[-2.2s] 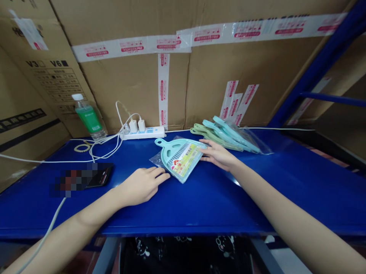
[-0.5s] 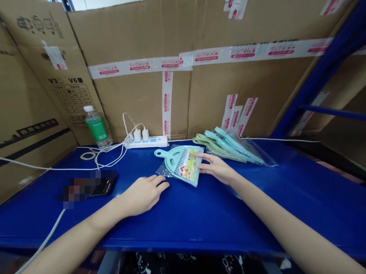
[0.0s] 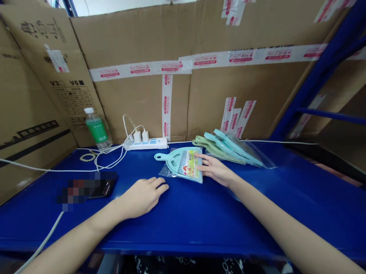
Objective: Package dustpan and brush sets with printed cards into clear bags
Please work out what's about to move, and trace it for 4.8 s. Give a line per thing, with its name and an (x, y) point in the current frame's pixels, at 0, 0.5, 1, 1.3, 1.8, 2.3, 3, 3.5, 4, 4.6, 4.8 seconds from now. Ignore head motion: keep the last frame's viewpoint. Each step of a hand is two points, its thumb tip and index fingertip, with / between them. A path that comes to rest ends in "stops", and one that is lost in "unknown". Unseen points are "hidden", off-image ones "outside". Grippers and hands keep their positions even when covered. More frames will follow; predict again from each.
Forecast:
light blue hand brush: (180, 161) (180, 159) (172, 159) (168, 159) stops
light blue dustpan: (184, 164) (184, 162) (177, 162) (172, 161) stops
colorful printed card: (193, 165) (193, 162) (184, 163) (180, 160) (180, 156) (178, 155) (178, 160) stops
clear plastic bag: (181, 167) (182, 165) (175, 164) (171, 163) stops
left hand: (158, 194)/(167, 189) (157, 194)/(167, 189) (156, 194)/(167, 189) (156, 193)/(167, 189) (157, 193)/(167, 189) (157, 194)/(166, 190) (158, 194)/(167, 189) (159, 192)/(161, 193) (161, 194)/(155, 199) stops
right hand: (192, 167)/(190, 154) (193, 167)/(193, 151) (184, 168)/(184, 150) (180, 167)/(178, 151) (174, 178)/(173, 164) (175, 174)/(169, 164) (172, 173)/(166, 164) (188, 164)/(188, 164) (195, 177)/(196, 178) stops

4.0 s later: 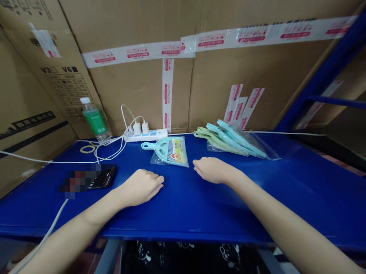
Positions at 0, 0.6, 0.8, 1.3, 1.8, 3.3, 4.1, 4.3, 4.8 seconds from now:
stack of bagged green and blue dustpan sets: (233, 141) (233, 141) (233, 141) (233, 141) (233, 141) (233, 141) (233, 141) (233, 141) (241, 140)
left hand: (161, 185)/(155, 189) (161, 184)/(155, 190) (161, 185)/(154, 190) (161, 184)/(155, 190) (166, 177)/(157, 184) (177, 184)/(167, 186) (165, 167)/(175, 159) stops
right hand: (196, 168)/(197, 169) (196, 167)/(196, 169) (197, 167)/(195, 170) (197, 168)/(195, 169) (193, 168)/(193, 169) (173, 171)/(166, 166) (195, 158)/(186, 144) (204, 146)/(198, 127) (212, 143)/(210, 126)

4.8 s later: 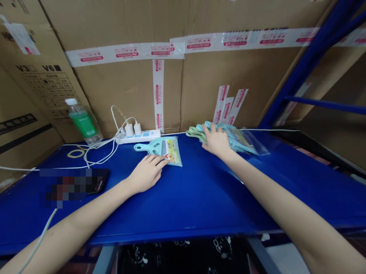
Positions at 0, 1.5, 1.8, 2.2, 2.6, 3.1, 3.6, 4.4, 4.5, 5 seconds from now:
light blue hand brush: (160, 148) (149, 151) (140, 151) (134, 152) (129, 153) (125, 154) (129, 156) (143, 168) stops
light blue dustpan: (165, 151) (153, 154) (144, 154) (139, 154) (133, 155) (130, 155) (134, 158) (148, 171) (149, 173) (147, 175)
colorful printed card: (171, 151) (161, 154) (152, 153) (146, 153) (142, 153) (138, 153) (142, 156) (158, 167) stops
clear plastic bag: (165, 154) (153, 157) (143, 156) (138, 155) (132, 157) (129, 157) (133, 161) (150, 173) (150, 175) (150, 177)
stack of bagged green and blue dustpan sets: (229, 139) (226, 138) (224, 139) (224, 139) (218, 145) (204, 152) (208, 145) (205, 142) stops
left hand: (160, 169)/(169, 162) (154, 169)/(154, 168) (143, 167)/(148, 164) (136, 167)/(143, 163) (131, 167)/(139, 165) (130, 168)/(135, 167) (138, 172)/(144, 171) (161, 192)/(164, 193) (161, 194)/(164, 196) (174, 199)/(175, 194)
right hand: (204, 142)/(201, 126) (200, 136)/(200, 127) (199, 137)/(200, 126) (200, 136)/(199, 128) (193, 147)/(190, 136) (178, 161)/(171, 146) (182, 153)/(176, 137) (178, 152)/(169, 137) (173, 161)/(162, 156) (168, 177)/(162, 178)

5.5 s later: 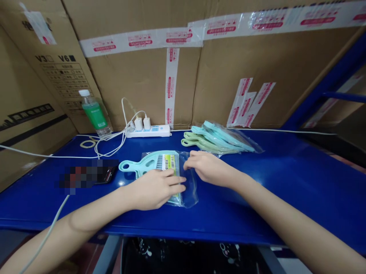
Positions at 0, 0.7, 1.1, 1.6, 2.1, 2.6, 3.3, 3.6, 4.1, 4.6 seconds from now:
light blue hand brush: (155, 164) (155, 166) (155, 166) (154, 168) (154, 168) (155, 169) (154, 168) (154, 174) (156, 172) (165, 165)
light blue dustpan: (159, 167) (158, 170) (158, 170) (158, 172) (159, 171) (159, 172) (158, 171) (160, 177) (162, 176) (171, 167)
colorful printed card: (169, 163) (169, 164) (170, 165) (168, 166) (190, 166) (155, 137) (151, 143) stops
clear plastic bag: (173, 177) (172, 176) (172, 176) (168, 177) (169, 176) (166, 176) (165, 175) (166, 181) (168, 181) (174, 171)
left hand: (173, 192)/(182, 189) (173, 196)/(188, 198) (175, 197)/(187, 198) (185, 201)/(186, 201) (182, 203)/(183, 204) (182, 205)/(182, 206) (181, 213)/(181, 202) (145, 163)/(150, 164) (138, 168)/(156, 153) (145, 164)/(162, 149)
right hand: (195, 166)/(185, 173) (184, 169)/(178, 171) (183, 168)/(176, 170) (172, 176)/(167, 159) (188, 164)/(179, 160) (162, 140)/(151, 126) (170, 144)/(166, 142) (184, 160)/(185, 157) (185, 164)/(180, 151) (179, 165)/(180, 150)

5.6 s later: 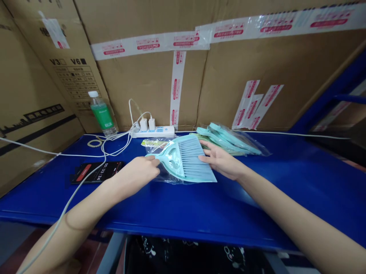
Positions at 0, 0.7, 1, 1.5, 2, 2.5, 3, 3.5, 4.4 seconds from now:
light blue hand brush: (180, 160) (180, 163) (178, 170) (179, 174) (182, 177) (191, 187) (187, 185) (191, 187) (191, 179)
light blue dustpan: (186, 162) (186, 165) (185, 172) (184, 177) (187, 181) (196, 192) (198, 193) (201, 191) (179, 168)
clear plastic bag: (169, 161) (102, 110) (102, 131) (110, 143) stops
left hand: (149, 171)/(148, 181) (98, 131)/(102, 144) (103, 142)/(106, 149) (134, 153)/(129, 152) (163, 178)/(162, 174) (170, 185)/(170, 176) (171, 184)/(171, 177) (175, 188)/(172, 182) (161, 172)/(157, 170)
right hand: (194, 156)/(192, 139) (194, 160)/(191, 143) (192, 167)/(186, 148) (201, 157)/(194, 150) (206, 147)/(204, 131) (193, 159)/(192, 156) (178, 204)/(195, 199) (182, 205)/(199, 199) (187, 196)/(204, 198)

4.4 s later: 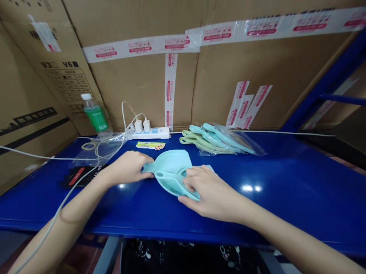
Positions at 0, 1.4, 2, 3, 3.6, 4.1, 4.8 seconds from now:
light blue hand brush: (184, 180) (207, 180) (214, 183) stops
light blue dustpan: (173, 169) (179, 134) (178, 135) (181, 132) stops
stack of bagged green and blue dustpan sets: (220, 140) (220, 140) (222, 140) (227, 139) (205, 138) stops
bagged light blue dustpan and brush set: hidden hidden hidden (229, 135) (224, 135) (225, 135) (182, 166)
left hand: (154, 174)/(151, 171) (166, 133)/(172, 130) (166, 132)/(171, 130) (184, 125)/(189, 121) (215, 128)/(219, 128) (206, 131)/(214, 123) (150, 163)/(162, 150)
right hand: (179, 196)/(195, 198) (202, 193)/(215, 195) (207, 149)/(204, 130) (205, 146)/(209, 124) (228, 136)/(222, 133) (238, 127)/(227, 122) (202, 153)/(197, 149)

